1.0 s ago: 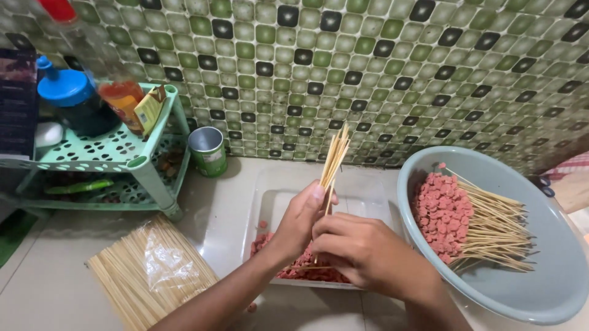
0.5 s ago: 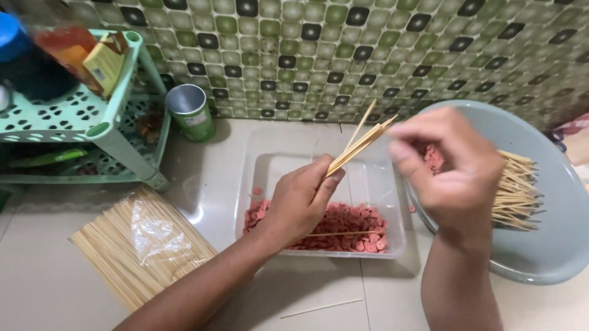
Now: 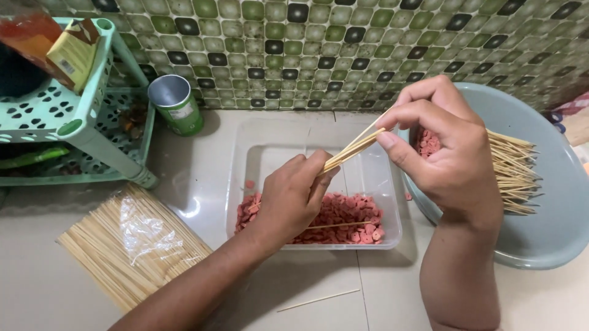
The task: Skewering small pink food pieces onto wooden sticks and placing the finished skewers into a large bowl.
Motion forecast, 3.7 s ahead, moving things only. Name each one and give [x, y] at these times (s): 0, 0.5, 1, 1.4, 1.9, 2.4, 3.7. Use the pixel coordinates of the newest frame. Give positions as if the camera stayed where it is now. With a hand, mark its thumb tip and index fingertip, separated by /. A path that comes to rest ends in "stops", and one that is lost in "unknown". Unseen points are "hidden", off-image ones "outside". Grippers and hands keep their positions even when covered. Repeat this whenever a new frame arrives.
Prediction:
bundle of wooden skewers: [337, 160] [336, 158] [335, 161] [336, 161] [337, 161] [336, 161] [293, 116]
left hand: [331, 171]/[322, 175] [330, 171]/[322, 174] [332, 171]/[329, 169] [331, 171]/[325, 172] [333, 171]/[325, 174] [333, 170]/[324, 175] [300, 137]/[307, 151]
right hand: [379, 131]/[378, 124] [386, 117]/[382, 119] [374, 127]/[377, 126] [385, 122]/[388, 125] [393, 119]/[393, 126] [383, 128]/[383, 129] [437, 330]/outside

